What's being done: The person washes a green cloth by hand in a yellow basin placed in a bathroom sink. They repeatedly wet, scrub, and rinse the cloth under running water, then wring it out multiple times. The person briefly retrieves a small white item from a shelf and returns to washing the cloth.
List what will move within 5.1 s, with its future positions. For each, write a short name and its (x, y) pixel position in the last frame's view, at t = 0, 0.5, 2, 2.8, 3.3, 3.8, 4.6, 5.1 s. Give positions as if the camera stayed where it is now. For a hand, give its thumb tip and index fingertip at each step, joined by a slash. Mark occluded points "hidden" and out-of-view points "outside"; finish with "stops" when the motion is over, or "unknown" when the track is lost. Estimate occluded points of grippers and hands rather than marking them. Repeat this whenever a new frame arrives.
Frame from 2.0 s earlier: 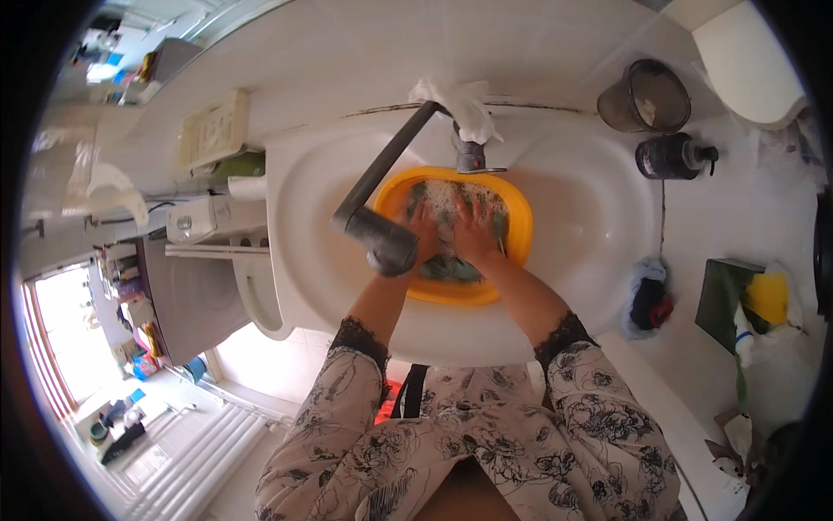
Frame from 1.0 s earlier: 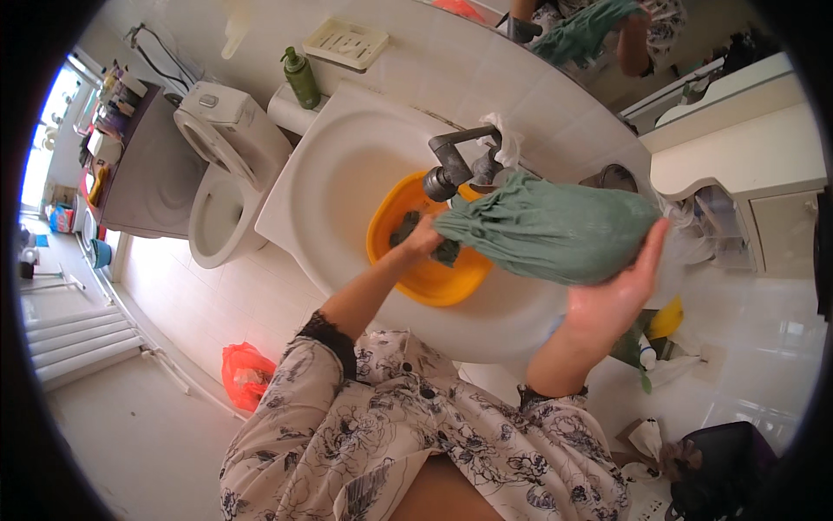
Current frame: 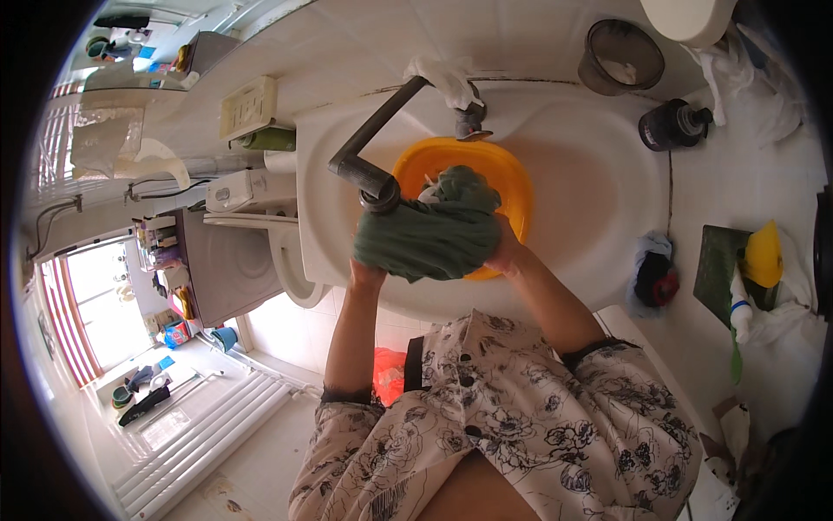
green cloth with white trim: (429, 234) (452, 233) (461, 232) (464, 225) (489, 211) (462, 232) (463, 225) (459, 232)
left hand: (366, 220)/(403, 206) (409, 195)/(436, 185) (436, 216)/(445, 210) (424, 257)/(434, 253) (445, 191)/(455, 186) (447, 200)/(468, 202) (452, 223)/(446, 193) (443, 256)/(450, 215)
right hand: (475, 203)/(447, 203) (482, 208)/(446, 209) (475, 247)/(478, 224) (505, 208)/(493, 201) (489, 226)/(491, 205) (492, 229)/(490, 204) (497, 204)/(495, 201) (479, 251)/(492, 220)

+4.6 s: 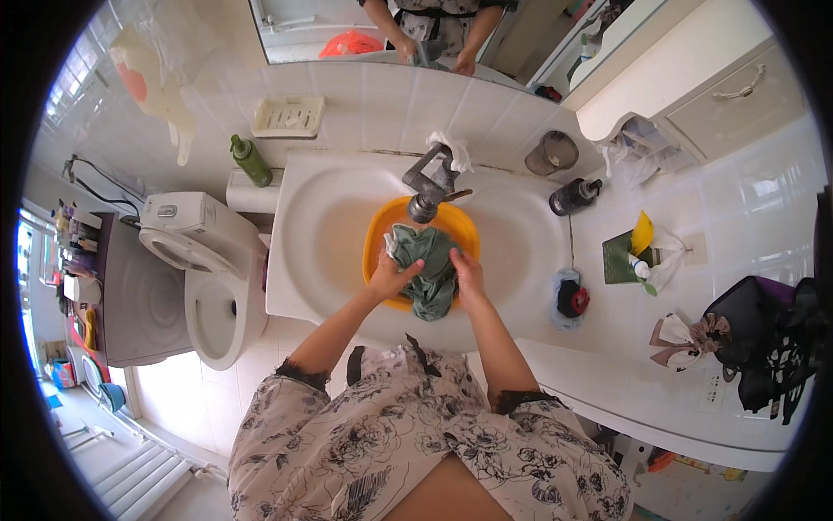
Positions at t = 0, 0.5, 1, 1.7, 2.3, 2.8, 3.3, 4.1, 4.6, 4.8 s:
green cloth with white trim: (426, 267) (429, 268) (433, 254) (413, 270) (405, 269) (429, 274) (420, 274) (434, 274) (409, 270) (409, 268)
left hand: (419, 264)/(415, 241) (424, 280)/(430, 250) (424, 270)/(424, 237) (368, 278)/(367, 278) (362, 301)/(331, 270) (394, 305)/(399, 273) (415, 255)/(426, 258) (402, 239)/(423, 244) (402, 236)/(388, 230) (407, 238)/(394, 231)
right hand: (456, 249)/(449, 251) (440, 287)/(449, 264) (472, 261)/(493, 258) (425, 315)/(421, 299) (433, 286)/(446, 279) (474, 259)/(478, 243) (460, 281)/(456, 257) (483, 253)/(468, 250) (424, 253)/(437, 240) (423, 250)/(431, 237)

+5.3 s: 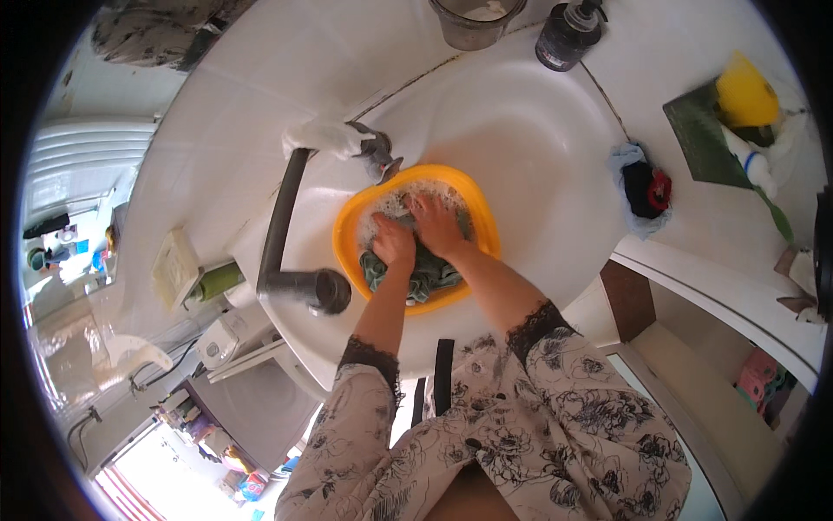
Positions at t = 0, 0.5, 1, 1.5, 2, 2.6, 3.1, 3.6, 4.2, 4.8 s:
left hand: (398, 221)/(385, 220) (345, 248)/(360, 230) (363, 265)/(379, 243) (395, 242)/(410, 230) (415, 243)/(439, 233) (387, 258)/(356, 244) (431, 242)/(394, 218) (417, 240)/(400, 218) (362, 245)/(359, 233) (345, 264)/(370, 234)
right hand: (418, 225)/(412, 205) (435, 236)/(436, 218) (378, 306)/(385, 291) (398, 219)/(407, 220) (412, 205)/(422, 206) (435, 212)/(433, 190) (430, 229)/(421, 205) (429, 233)/(424, 211) (438, 249)/(426, 225) (440, 202)/(431, 188)

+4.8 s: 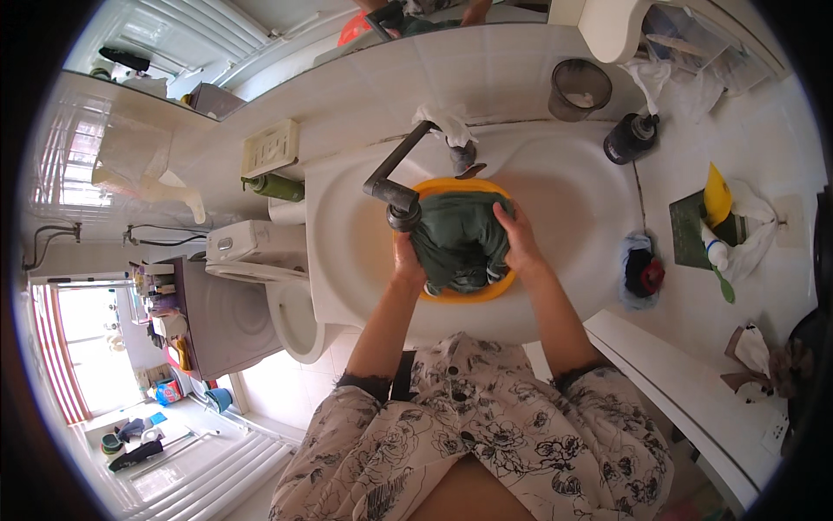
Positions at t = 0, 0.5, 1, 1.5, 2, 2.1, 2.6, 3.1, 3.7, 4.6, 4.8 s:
green cloth with white trim: (461, 238) (476, 243) (462, 254) (455, 260) (458, 250) (459, 250) (451, 253) (453, 259) (460, 256) (513, 221) (524, 226)
left hand: (410, 216)/(435, 206) (425, 221)/(444, 217) (430, 220)/(442, 218) (432, 233)/(447, 235) (450, 257)/(434, 228) (454, 264)/(445, 227) (453, 263)/(449, 232) (440, 249)/(438, 211) (453, 245)/(448, 236) (497, 265)/(483, 220) (479, 249)/(479, 234)
right hand: (498, 204)/(493, 195) (419, 228)/(434, 227) (444, 211)/(455, 210) (442, 225)/(454, 226) (471, 239)/(483, 217) (466, 240)/(476, 214) (454, 240)/(459, 214) (463, 245)/(462, 229) (476, 265)/(484, 238) (547, 200)/(514, 179) (580, 209)/(556, 187)

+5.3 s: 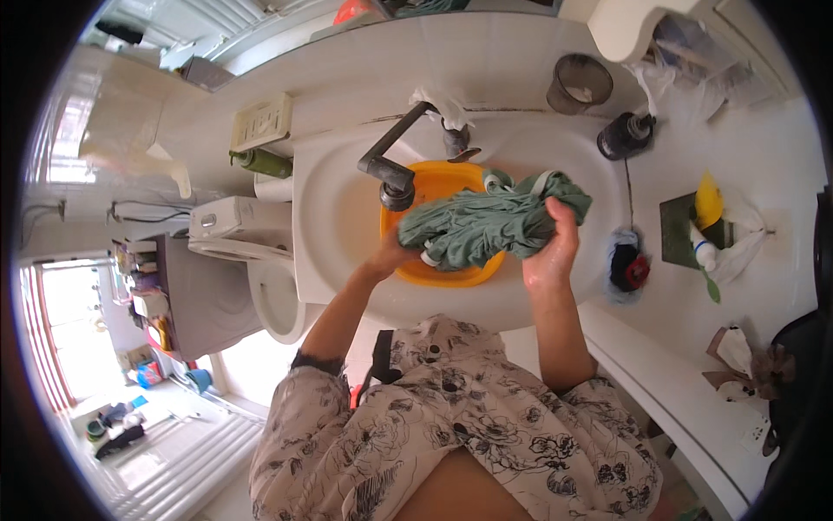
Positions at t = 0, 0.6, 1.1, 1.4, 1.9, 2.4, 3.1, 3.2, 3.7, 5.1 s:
green cloth with white trim: (492, 221) (450, 255) (437, 239) (444, 238) (438, 227) (427, 229) (439, 250) (437, 253) (441, 241) (426, 244)
left hand: (428, 254)/(425, 225) (443, 310)/(433, 258) (388, 246)/(392, 226) (413, 229)/(422, 208) (393, 222)/(411, 209) (432, 213)/(439, 215) (411, 234)/(432, 239) (409, 234)/(429, 239) (425, 209)/(430, 209) (390, 232)/(385, 227)
right hand: (549, 202)/(543, 187) (456, 218)/(423, 223) (454, 216)/(426, 216) (461, 214)/(425, 216) (469, 222)/(451, 210) (433, 274)/(426, 261) (452, 246)/(451, 222) (458, 210)/(464, 190) (473, 153)/(462, 156) (437, 260)/(425, 213)

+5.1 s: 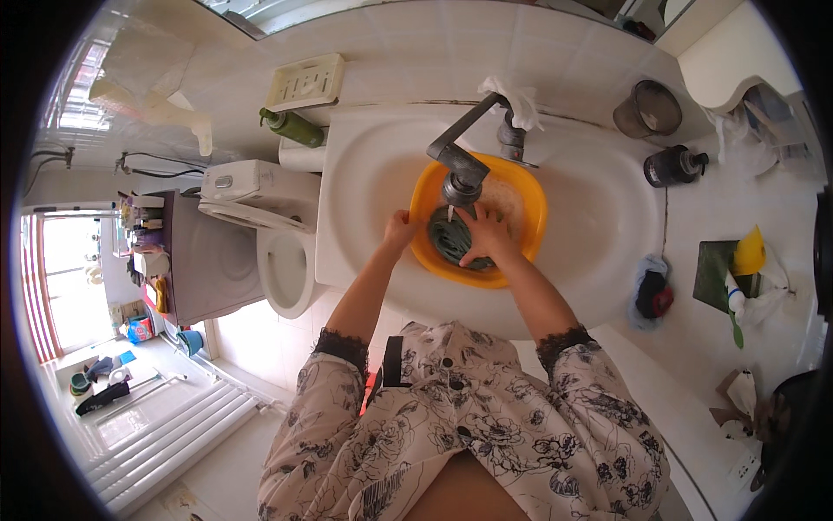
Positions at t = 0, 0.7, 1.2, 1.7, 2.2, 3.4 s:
green cloth with white trim: (458, 238) (415, 227) (392, 223) (438, 221) (473, 225) (466, 229)
yellow plastic basin: (478, 220) (409, 217) (380, 204) (438, 217) (477, 218) (477, 218)
left hand: (420, 219)/(414, 212) (356, 240)/(360, 226) (334, 249)/(335, 254) (379, 242)/(379, 239) (418, 219)/(411, 216) (434, 238)/(425, 212)
right hand: (465, 256)/(460, 206) (413, 220)/(423, 200) (391, 209)/(385, 200) (434, 201)/(445, 187) (475, 206)/(492, 189) (511, 181)/(518, 169)

